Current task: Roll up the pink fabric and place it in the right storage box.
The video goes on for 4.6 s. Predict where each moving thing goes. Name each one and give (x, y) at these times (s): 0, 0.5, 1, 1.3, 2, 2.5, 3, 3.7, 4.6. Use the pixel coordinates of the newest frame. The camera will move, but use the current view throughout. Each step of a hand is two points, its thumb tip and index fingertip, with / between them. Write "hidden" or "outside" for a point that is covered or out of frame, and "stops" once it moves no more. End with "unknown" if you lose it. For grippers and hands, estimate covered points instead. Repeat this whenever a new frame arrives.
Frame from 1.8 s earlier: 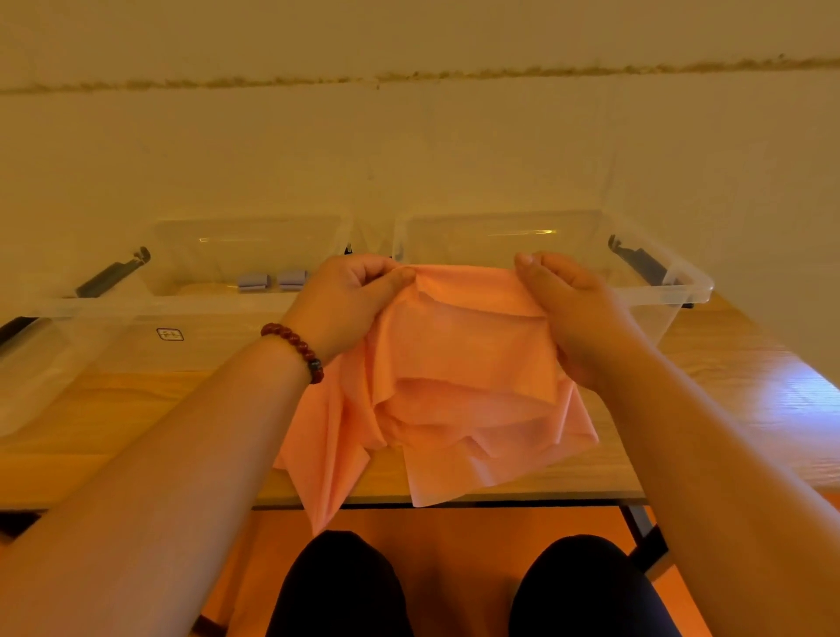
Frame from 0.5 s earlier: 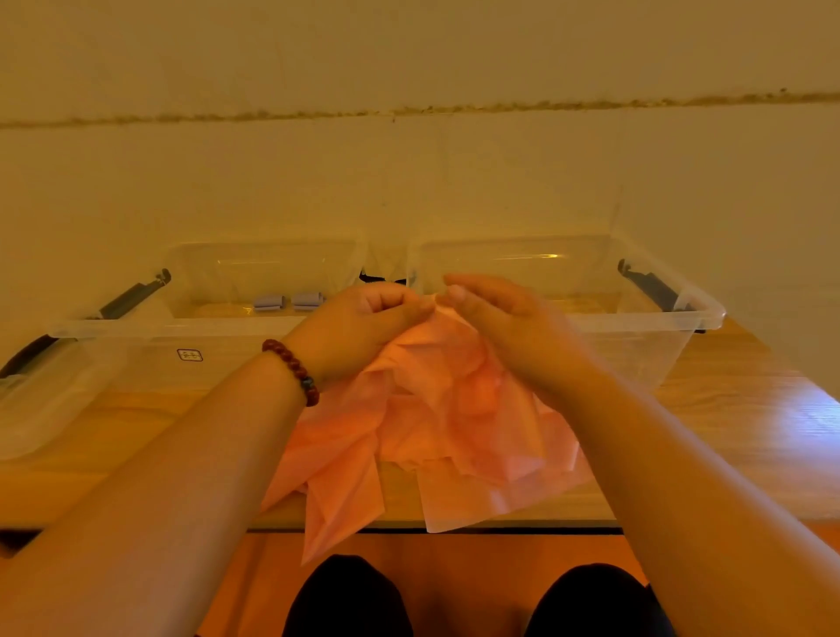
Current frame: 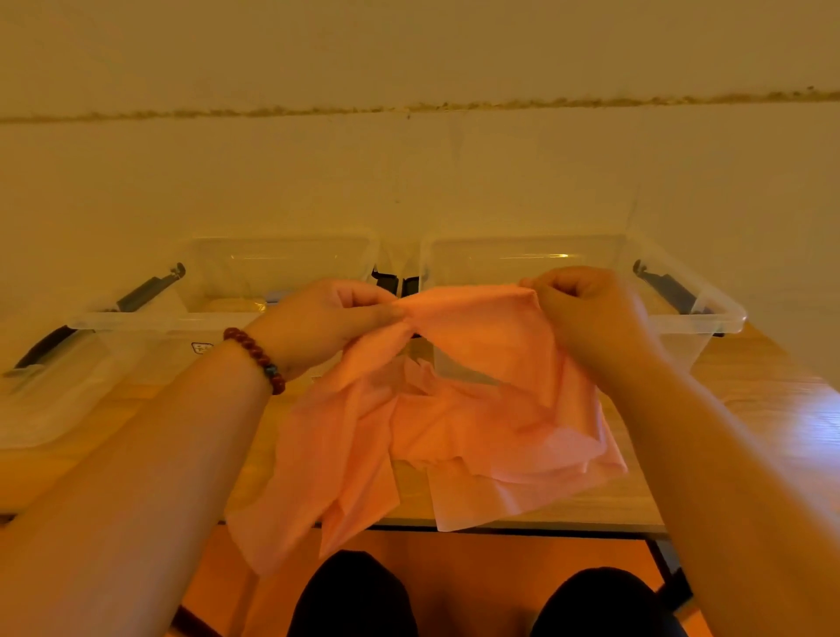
pink fabric strip: (466, 341) (452, 371) (450, 388) (458, 365) (473, 338) (498, 353) (503, 384) (512, 392) (511, 394)
left hand: (405, 312)/(416, 317) (434, 319)/(439, 331) (459, 279)/(462, 296) (416, 315)/(412, 321) (426, 294)/(435, 280) (447, 270)/(429, 265) (445, 321)/(422, 323) (452, 309)/(454, 308) (459, 331)/(458, 308)
right hand: (527, 276)/(517, 294) (491, 282)/(497, 311) (444, 295)/(448, 329) (508, 277)/(508, 310) (533, 254)/(526, 279) (539, 274)/(544, 269) (563, 320)/(579, 299) (581, 349)/(570, 351) (570, 365)/(556, 360)

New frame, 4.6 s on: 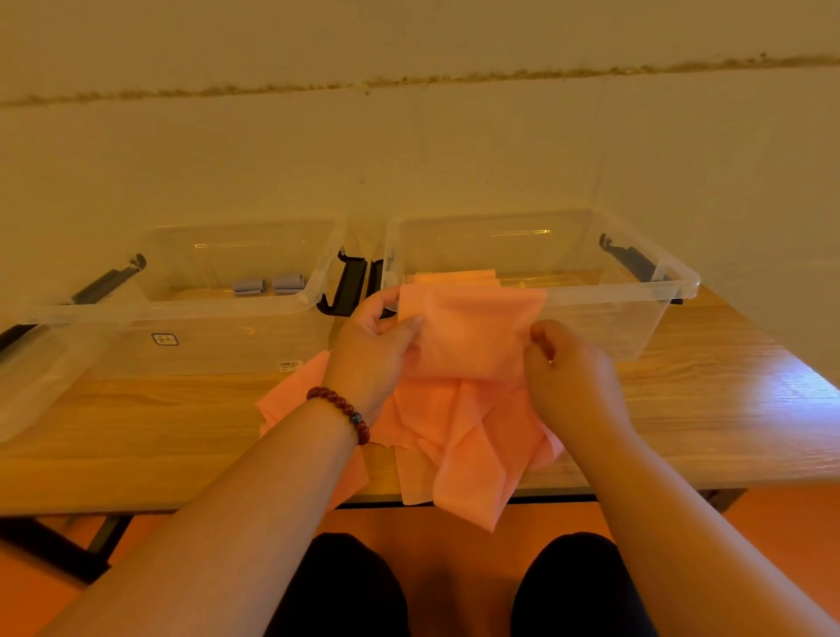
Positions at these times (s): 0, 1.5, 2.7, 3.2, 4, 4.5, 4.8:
pink fabric strip: (472, 368) (461, 363) (472, 371) (467, 333) (471, 360) (461, 357) (468, 362)
left hand: (419, 307)/(416, 284) (419, 289)/(416, 263) (423, 306)/(401, 319) (419, 269)/(425, 260) (420, 302)/(435, 304) (393, 260)/(410, 263) (441, 297)/(452, 303)
right hand: (529, 336)/(518, 333) (510, 279)/(504, 259) (502, 317)/(521, 326) (529, 264)/(537, 233) (514, 286)/(489, 288) (499, 295)/(496, 298) (497, 284)/(474, 284)

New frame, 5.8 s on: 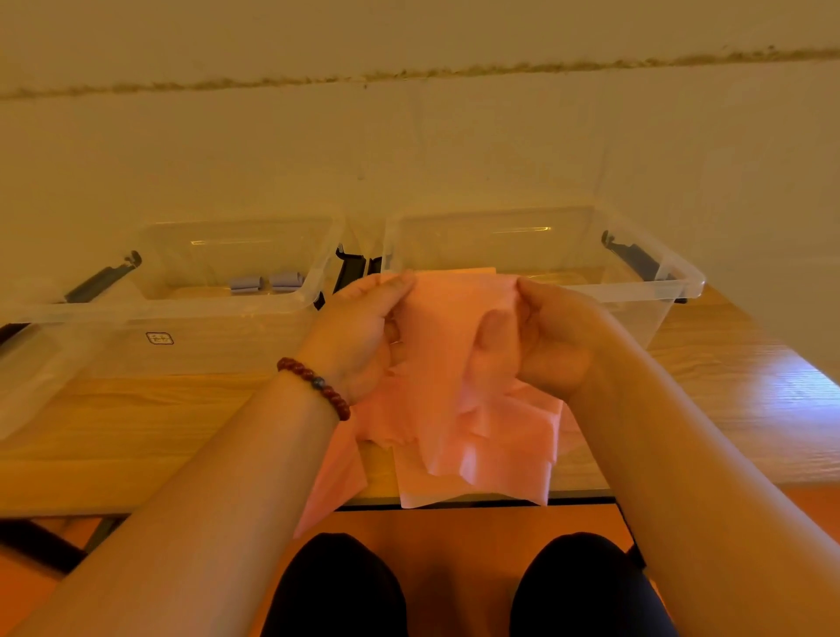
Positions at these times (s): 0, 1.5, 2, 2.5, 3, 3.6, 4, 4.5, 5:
pink fabric strip: (453, 348) (464, 359) (473, 353) (461, 355) (454, 351) (458, 354) (461, 353) (454, 354) (447, 353)
left hand: (411, 277)/(420, 285) (429, 320)/(442, 320) (426, 297)/(423, 281) (413, 310)/(392, 322) (406, 276)/(422, 279) (412, 271)/(378, 285) (436, 364)/(436, 358) (395, 285)/(416, 292) (406, 279)/(415, 290)
right hand: (514, 283)/(488, 294) (505, 284)/(493, 324) (520, 262)/(505, 255) (518, 295)/(540, 310) (495, 279)/(480, 284) (515, 263)/(551, 262) (480, 343)/(483, 345) (513, 256)/(488, 282) (492, 278)/(482, 291)

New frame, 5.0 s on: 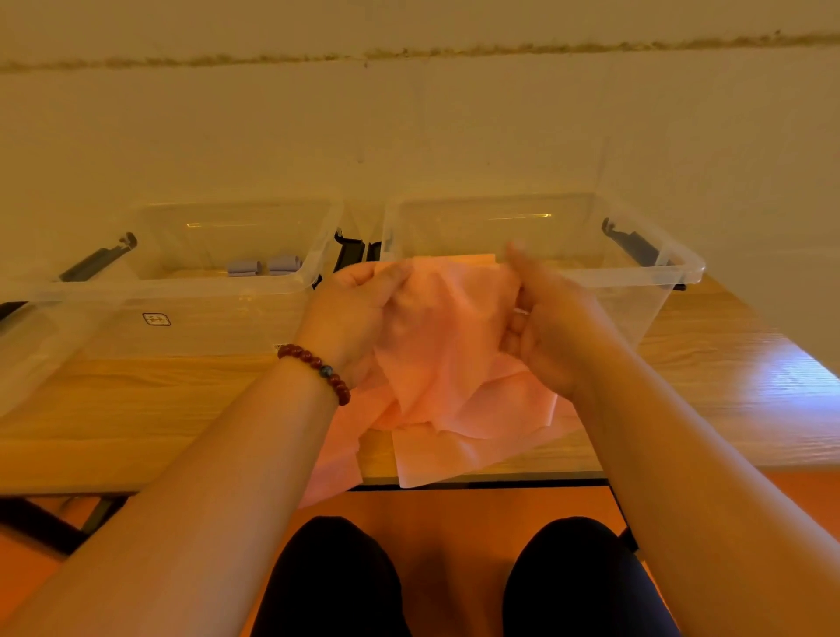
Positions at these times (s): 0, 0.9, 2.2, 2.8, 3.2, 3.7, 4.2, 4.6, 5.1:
pink fabric strip: (446, 335) (442, 340) (438, 343) (438, 362) (440, 340) (443, 331) (448, 338) (427, 320) (428, 326)
left hand: (407, 260)/(415, 271) (416, 269)/(388, 232) (414, 259)/(383, 295) (404, 331)/(402, 333) (411, 276)/(423, 282) (382, 254)/(396, 261) (424, 330)/(407, 326) (380, 233)/(393, 244) (410, 231)/(410, 215)
right hand: (493, 259)/(482, 273) (498, 263)/(509, 237) (505, 248)/(521, 249) (469, 334)/(488, 327) (497, 259)/(492, 252) (517, 235)/(530, 224) (461, 332)/(467, 347) (498, 237)/(499, 242) (475, 218)/(484, 219)

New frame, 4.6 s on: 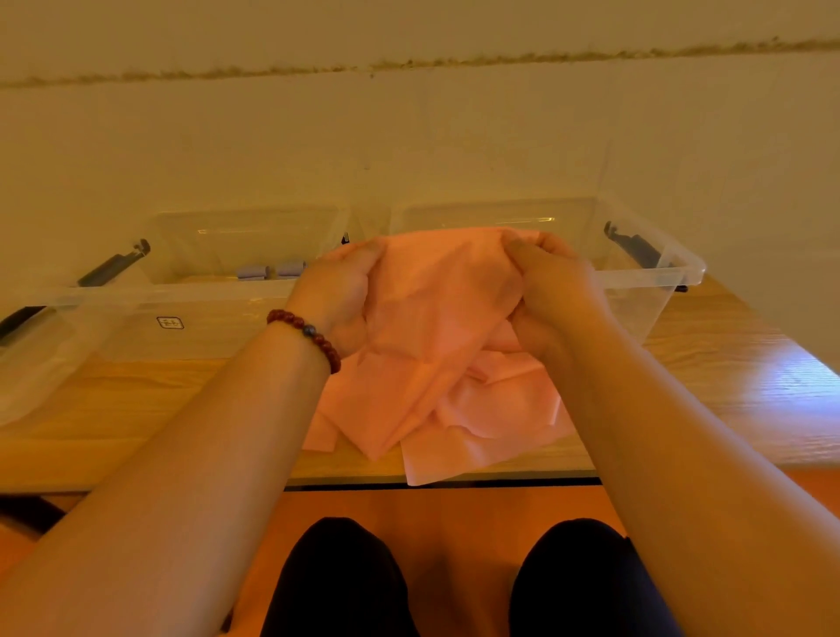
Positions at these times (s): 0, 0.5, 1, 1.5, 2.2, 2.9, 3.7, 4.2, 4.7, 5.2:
pink fabric strip: (433, 322) (434, 328) (437, 364) (443, 368) (483, 368) (483, 352) (472, 358) (477, 347) (482, 359) (479, 354)
left hand: (387, 238)/(400, 248) (416, 235)/(416, 220) (415, 262)/(392, 253) (411, 283)/(380, 267) (425, 293)/(391, 268) (430, 272)/(434, 264) (424, 307)/(426, 317) (437, 315)/(437, 332) (426, 384)/(412, 342) (436, 425)/(444, 406)
right hand: (501, 241)/(502, 246) (478, 223)/(488, 224) (504, 242)/(539, 236) (502, 295)/(511, 315) (524, 247)/(556, 245) (522, 245)/(512, 231) (530, 289)/(521, 294) (541, 271)/(574, 268) (532, 364)/(562, 305) (539, 404)/(534, 393)

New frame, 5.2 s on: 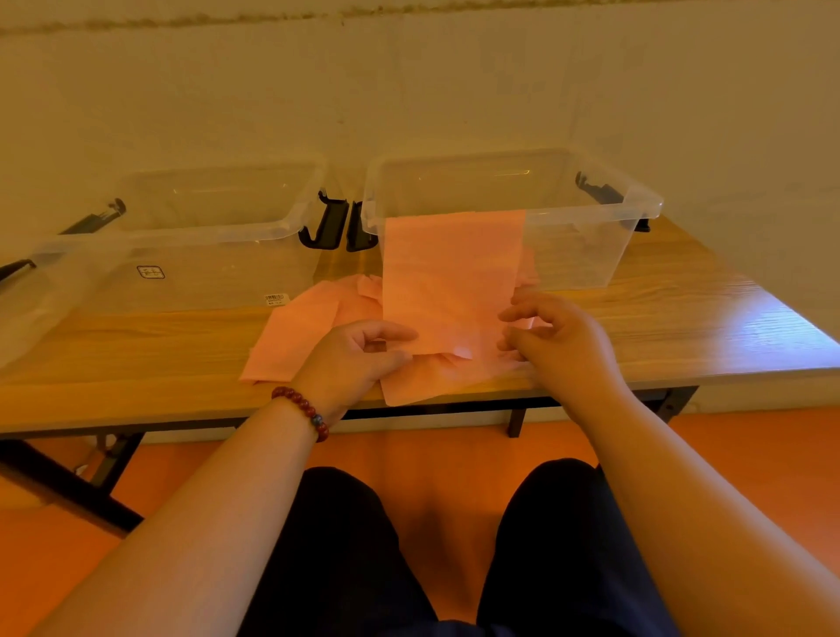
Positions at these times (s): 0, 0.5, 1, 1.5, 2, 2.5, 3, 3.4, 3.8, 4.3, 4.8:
pink fabric strip: (450, 282) (449, 287) (462, 286) (456, 285) (459, 280) (459, 281) (459, 280) (457, 275) (462, 280) (462, 274) (468, 278)
left hand: (411, 351)/(418, 332) (410, 353)/(418, 337) (409, 357)/(416, 327) (398, 337)/(409, 330) (399, 330)/(396, 323) (398, 327)/(397, 316) (399, 341)/(408, 331) (396, 331)/(405, 330) (401, 331)/(404, 323) (402, 327)/(413, 328) (414, 335)/(415, 320)
right hand: (507, 328)/(501, 316) (487, 306)/(499, 282) (512, 299)/(515, 277) (505, 361)/(488, 323) (513, 319)/(507, 334) (516, 328)/(517, 332) (518, 337)/(508, 328) (514, 331)/(508, 324) (517, 327)/(524, 320) (516, 320)/(509, 325) (523, 321)/(518, 320)

